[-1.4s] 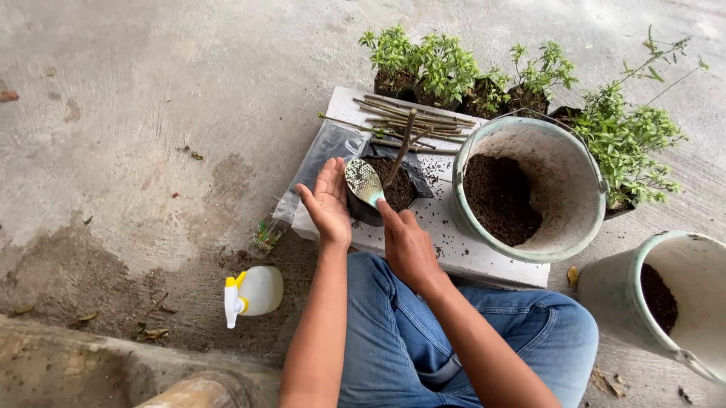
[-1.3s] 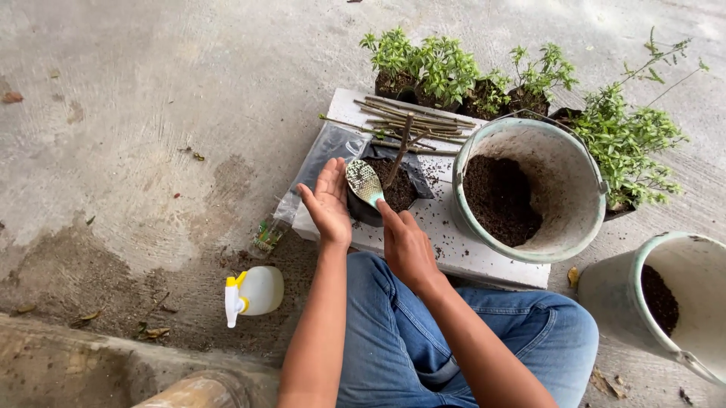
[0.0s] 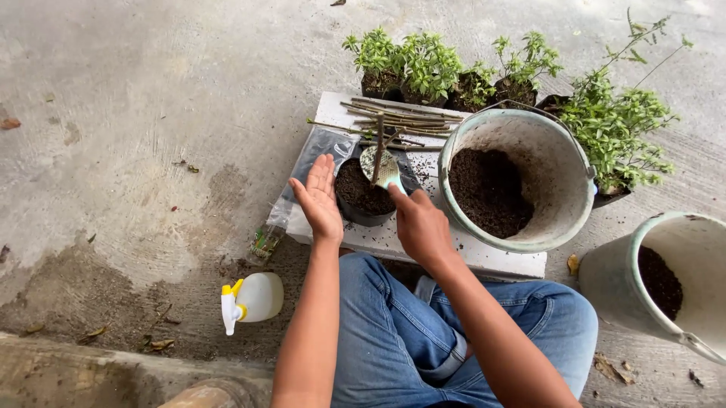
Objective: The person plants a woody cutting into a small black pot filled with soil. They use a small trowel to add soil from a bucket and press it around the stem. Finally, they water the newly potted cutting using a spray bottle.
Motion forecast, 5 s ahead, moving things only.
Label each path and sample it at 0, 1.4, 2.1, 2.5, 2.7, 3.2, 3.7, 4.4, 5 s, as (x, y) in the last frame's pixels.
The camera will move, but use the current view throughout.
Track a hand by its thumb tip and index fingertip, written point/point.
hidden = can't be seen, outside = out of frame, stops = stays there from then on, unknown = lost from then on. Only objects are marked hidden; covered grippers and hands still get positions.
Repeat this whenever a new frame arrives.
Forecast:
small teal trowel: (386, 173) (503, 185) (492, 183) (544, 181) (545, 180) (438, 208) (370, 195) (365, 182) (357, 186)
left hand: (287, 181)/(321, 151) (482, 212)/(438, 171) (485, 209)/(439, 172) (441, 216)/(422, 189) (390, 226)/(396, 211) (298, 185)/(322, 168) (307, 144)/(352, 132) (302, 147)/(351, 136) (297, 158)/(346, 142)
right hand: (401, 205)/(390, 187) (522, 196)/(521, 199) (511, 196)/(505, 185) (563, 203)/(561, 183) (561, 204)/(562, 182) (456, 230)/(446, 207) (389, 213)/(383, 197) (378, 212)/(380, 185) (370, 218)/(368, 192)

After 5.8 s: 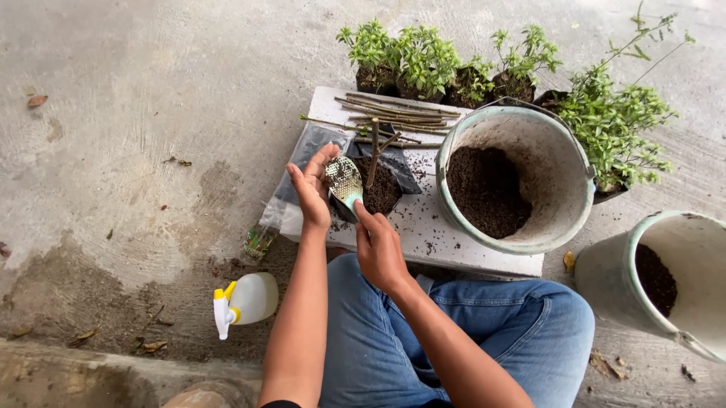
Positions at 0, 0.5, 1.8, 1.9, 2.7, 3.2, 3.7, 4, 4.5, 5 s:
small teal trowel: (349, 189) (360, 184) (370, 215) (386, 221) (369, 163) (374, 167) (380, 169) (395, 158) (418, 178) (405, 197)
left hand: (285, 166)/(331, 143) (282, 162)/(322, 132) (300, 220)/(317, 199) (294, 213)/(311, 189) (310, 127)/(350, 125) (310, 128)/(350, 128) (320, 123)/(357, 126) (337, 124)/(359, 132) (367, 164)/(377, 162) (377, 160)/(376, 164)
right hand: (363, 224)/(360, 197) (378, 228)/(374, 195) (397, 239)/(381, 221) (412, 253)/(400, 232) (393, 198)/(379, 180) (395, 200)/(380, 180) (398, 206)/(386, 183) (408, 200)/(403, 172) (431, 222)/(427, 194) (426, 237)/(416, 210)

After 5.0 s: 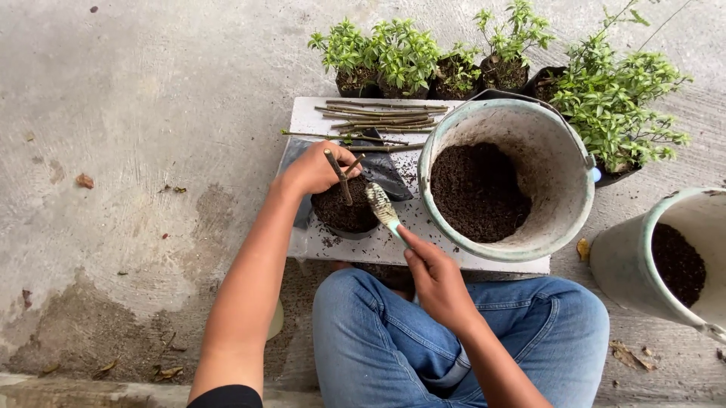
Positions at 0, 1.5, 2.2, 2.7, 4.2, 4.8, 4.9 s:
small teal trowel: (386, 212) (370, 203) (364, 205) (386, 183) (337, 187) (338, 158) (334, 163)
left hand: (357, 172)/(357, 175) (368, 170)/(372, 170) (364, 176)/(368, 177) (302, 151)/(319, 157) (285, 169)/(321, 160) (257, 170)/(298, 154) (255, 171)/(297, 155)
right hand: (410, 253)/(398, 223) (392, 235)/(382, 215) (391, 233)/(379, 215) (425, 202)/(410, 191) (350, 177)/(361, 175) (348, 156)/(363, 156) (345, 155)/(359, 158)

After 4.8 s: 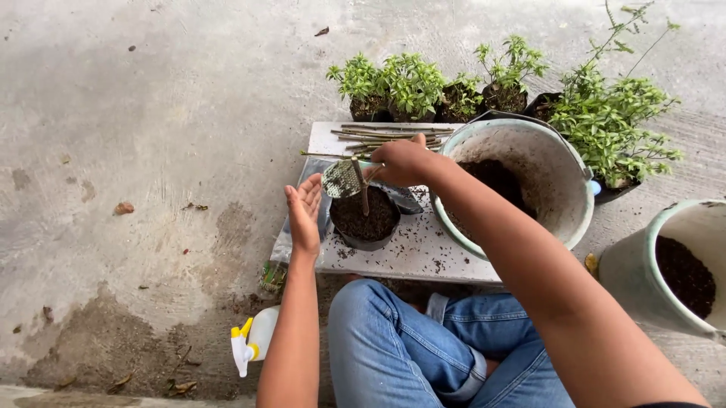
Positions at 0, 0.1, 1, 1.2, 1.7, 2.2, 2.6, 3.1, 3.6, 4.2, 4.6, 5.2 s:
small teal trowel: (354, 175) (350, 179) (352, 177) (375, 136) (407, 218) (365, 227) (365, 222) (361, 224) (350, 217) (351, 222) (392, 243) (392, 205)
left hand: (283, 185)/(318, 172) (280, 186)/(316, 172) (281, 195)/(310, 178) (279, 208)/(302, 191) (348, 221)/(357, 241) (354, 230)/(330, 221) (352, 235)/(361, 239) (348, 239)/(361, 240) (351, 233)/(362, 236) (352, 239)/(348, 224) (350, 233)/(361, 236) (352, 234)/(363, 240)
right hand: (364, 172)/(377, 173) (361, 172)/(373, 175) (373, 173)/(374, 171) (394, 139)/(407, 141) (435, 231)/(422, 215) (389, 237)/(378, 229) (389, 233)/(376, 223) (387, 234)/(373, 223) (371, 229)/(361, 215) (377, 236)/(364, 219) (415, 270)/(404, 242) (402, 220)/(406, 213)

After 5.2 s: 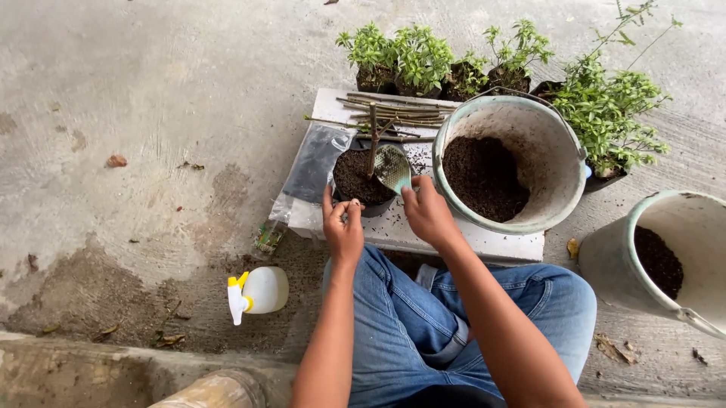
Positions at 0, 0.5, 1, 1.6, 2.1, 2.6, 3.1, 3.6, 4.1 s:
small teal trowel: (396, 175) (385, 170) (382, 171) (390, 164) (387, 166) (366, 160) (366, 170) stops
left hand: (355, 201)/(365, 208) (361, 198)/(370, 207) (364, 201)/(373, 209) (362, 205)/(372, 212) (361, 208)/(370, 214) (346, 208)/(358, 207) (340, 205)/(350, 200) (334, 213)/(351, 218) (330, 211)/(347, 218)
right hand: (405, 189)/(409, 184) (390, 181)/(399, 191) (386, 185)/(404, 189) (396, 173)/(402, 185) (394, 173)/(407, 186) (407, 170)/(402, 162) (391, 162)/(399, 165) (385, 158)/(386, 161) (389, 155)/(387, 163)

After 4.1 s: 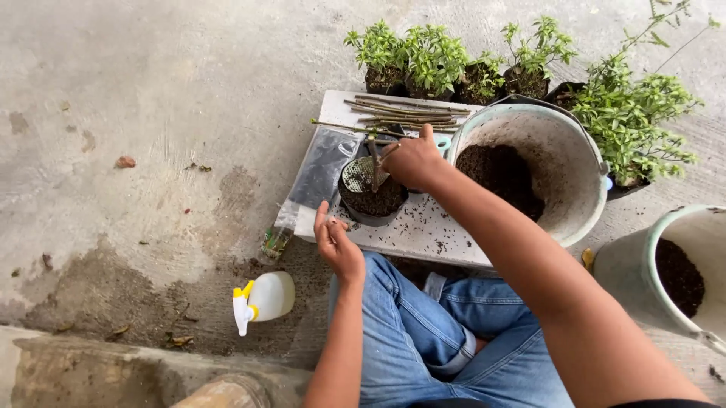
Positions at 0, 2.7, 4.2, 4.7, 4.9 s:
small teal trowel: (369, 171) (514, 175) (525, 159) (530, 161) (506, 167)
right hand: (396, 161)/(393, 168) (533, 177)/(516, 159) (539, 173)/(530, 146) (542, 178)/(538, 146) (521, 184)/(513, 151)

